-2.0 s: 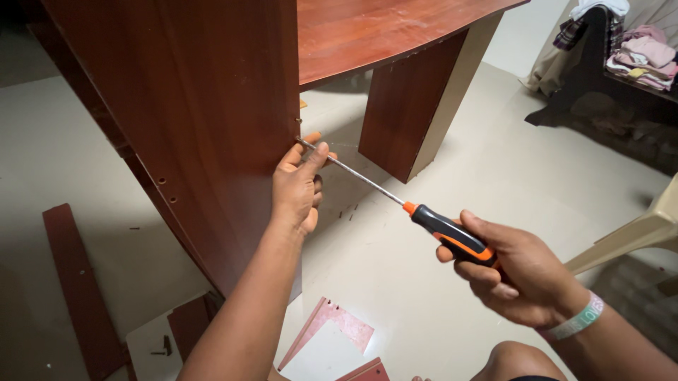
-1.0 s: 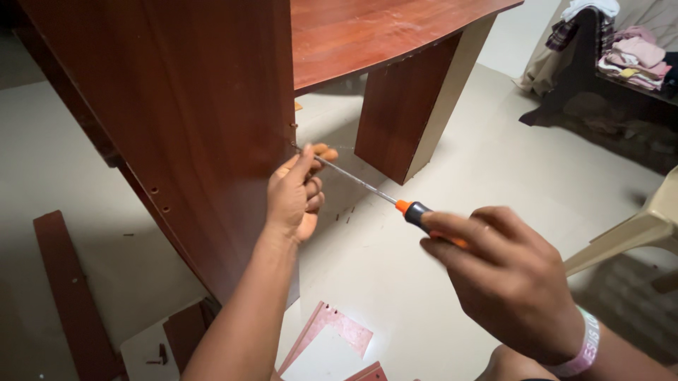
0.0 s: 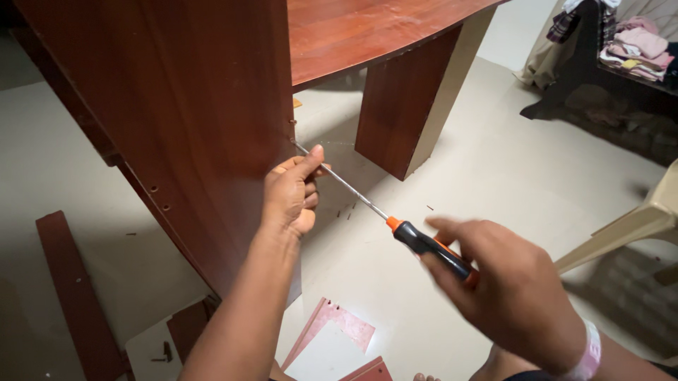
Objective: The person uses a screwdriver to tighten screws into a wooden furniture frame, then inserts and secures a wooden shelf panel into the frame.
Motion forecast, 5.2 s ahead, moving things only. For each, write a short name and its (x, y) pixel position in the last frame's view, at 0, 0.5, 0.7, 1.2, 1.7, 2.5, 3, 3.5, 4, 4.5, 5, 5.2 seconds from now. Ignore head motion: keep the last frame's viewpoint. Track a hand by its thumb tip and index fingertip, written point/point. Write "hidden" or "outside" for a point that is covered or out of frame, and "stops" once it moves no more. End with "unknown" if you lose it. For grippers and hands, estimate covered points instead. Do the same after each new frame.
orange and black screwdriver: (392, 222) (404, 215) (400, 217) (371, 237) (322, 171) (323, 157) (328, 158) (313, 147) (285, 111) (276, 110) (268, 109) (267, 109)
left hand: (319, 147)/(316, 166) (310, 148)/(326, 155) (323, 146)/(325, 161) (337, 168)/(341, 179) (133, 173)/(154, 165) (73, 184)/(98, 173) (329, 204)/(329, 196) (309, 169)/(312, 171) (287, 146)/(301, 146) (289, 144)/(301, 145) (292, 142)/(299, 140) (294, 141)/(301, 136)
right hand: (428, 265)/(436, 227) (441, 260)/(438, 224) (432, 267)/(429, 233) (350, 219)/(342, 208) (294, 137)/(298, 151) (288, 138)/(292, 137) (301, 135)/(291, 145) (300, 134)/(296, 135) (274, 123)/(265, 131) (267, 120)/(260, 132) (270, 134)/(263, 143) (270, 135)/(263, 145)

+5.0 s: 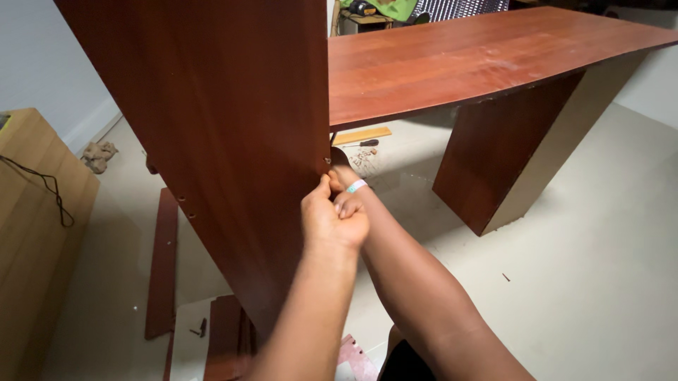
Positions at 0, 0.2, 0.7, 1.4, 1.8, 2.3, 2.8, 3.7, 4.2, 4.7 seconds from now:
left hand: (325, 177)/(331, 177) (326, 177)/(330, 174) (324, 176)/(331, 186) (325, 180)/(331, 181) (323, 174)/(333, 186) (329, 177)/(330, 178) (322, 171)/(333, 184) (326, 170)/(333, 181) (327, 168)/(341, 178) (335, 162)/(330, 178)
right hand: (329, 162)/(320, 169) (329, 163)/(320, 171) (326, 159)/(317, 166) (327, 172)/(320, 180) (330, 178)/(323, 185) (329, 176)/(322, 184) (327, 170)/(320, 177) (332, 153)/(321, 156) (319, 139)/(307, 141) (317, 149)/(309, 154)

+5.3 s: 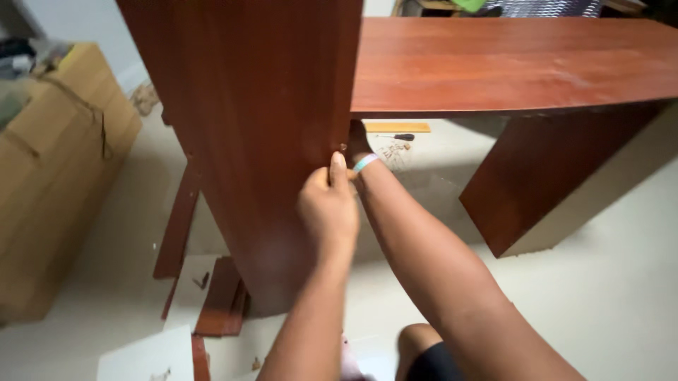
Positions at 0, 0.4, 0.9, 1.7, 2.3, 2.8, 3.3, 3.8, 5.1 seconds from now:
small metal screw: (342, 156) (343, 160) (344, 163) (351, 162) (309, 161) hidden hidden hidden hidden
small metal screw: (343, 147) (343, 147) (343, 147) (343, 147) (343, 147) (343, 147) (259, 160) (163, 176) hidden
left hand: (342, 160)/(351, 184) (347, 164)/(335, 173) (357, 165)/(335, 176) (355, 163)/(343, 170) (296, 166)/(307, 171) (363, 149)/(336, 160) (356, 138)/(344, 155) (143, 179)/(157, 181) (185, 86)/(220, 91)
right hand: (324, 130)/(328, 137) (326, 123)/(325, 126) (337, 113)/(323, 109) (333, 100)/(315, 96) (319, 109)/(310, 101) (325, 106)/(309, 98) (327, 106)/(310, 102) (325, 105)/(307, 97) (325, 109)/(306, 107)

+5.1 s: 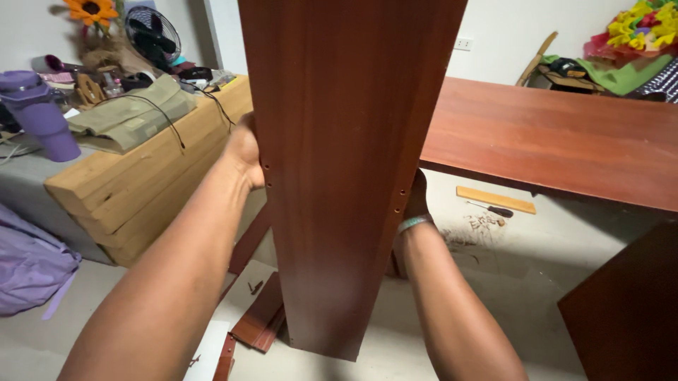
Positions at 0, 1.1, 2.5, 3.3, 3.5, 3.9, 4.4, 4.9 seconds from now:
left hand: (278, 109)/(305, 118) (275, 100)/(308, 110) (272, 107)/(296, 111) (280, 125)/(291, 124) (283, 126)/(290, 116) (289, 122)/(310, 137) (289, 121)/(315, 141) (311, 135)/(331, 155)
right hand: (402, 157)/(384, 151) (399, 172)/(386, 165) (349, 155)/(344, 153) (337, 149)/(333, 148) (332, 155)/(329, 153) (328, 159)/(325, 158) (327, 166)/(324, 165) (328, 168)/(325, 166)

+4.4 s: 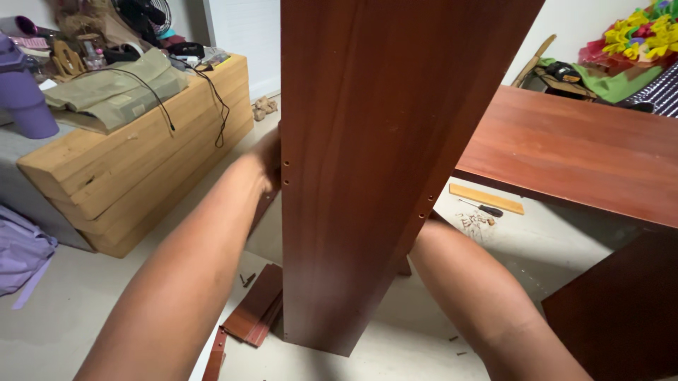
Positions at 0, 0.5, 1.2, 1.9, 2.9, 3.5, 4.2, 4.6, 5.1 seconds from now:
orange and black screwdriver: hidden hidden (465, 302) (510, 200) (368, 231) (241, 370) hidden hidden hidden
narrow wooden support plank: hidden hidden hidden hidden hidden (291, 185) (261, 182) (272, 179) (283, 184)
left hand: (308, 114)/(333, 136) (330, 130)/(347, 152) (328, 148)/(347, 170) (318, 131)/(345, 157) (288, 120)/(326, 139) (290, 139)/(327, 162) (260, 140)/(288, 156) (283, 145)/(307, 170) (294, 151)/(317, 174)
right hand: (345, 164)/(339, 162) (345, 166)/(340, 163) (452, 226)/(442, 222) (497, 172)/(471, 190) (462, 156)/(432, 176) (271, 345)/(280, 360) (236, 226)/(250, 220) (239, 186)/(241, 194) (250, 181)/(258, 196)

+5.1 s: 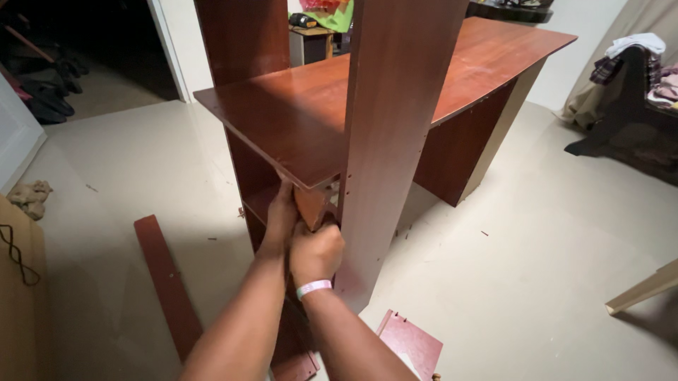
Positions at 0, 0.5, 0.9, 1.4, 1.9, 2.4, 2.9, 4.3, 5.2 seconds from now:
narrow wooden support plank: (309, 204) (310, 203) (311, 202) (305, 207) (304, 209) (280, 164) (260, 157) (262, 262) (234, 253)
left hand: (286, 174)/(304, 182) (285, 174)/(306, 175) (288, 171)/(315, 161) (280, 176)/(312, 166) (278, 174)/(313, 169) (280, 182)/(315, 170) (269, 180)/(306, 176) (267, 264)/(261, 246) (211, 232)/(215, 228)
right hand: (303, 217)/(312, 225) (307, 230)/(309, 237) (353, 261)/(361, 241) (317, 180)/(307, 158) (303, 215)/(310, 199) (315, 172)/(323, 169) (303, 174)/(318, 171) stops

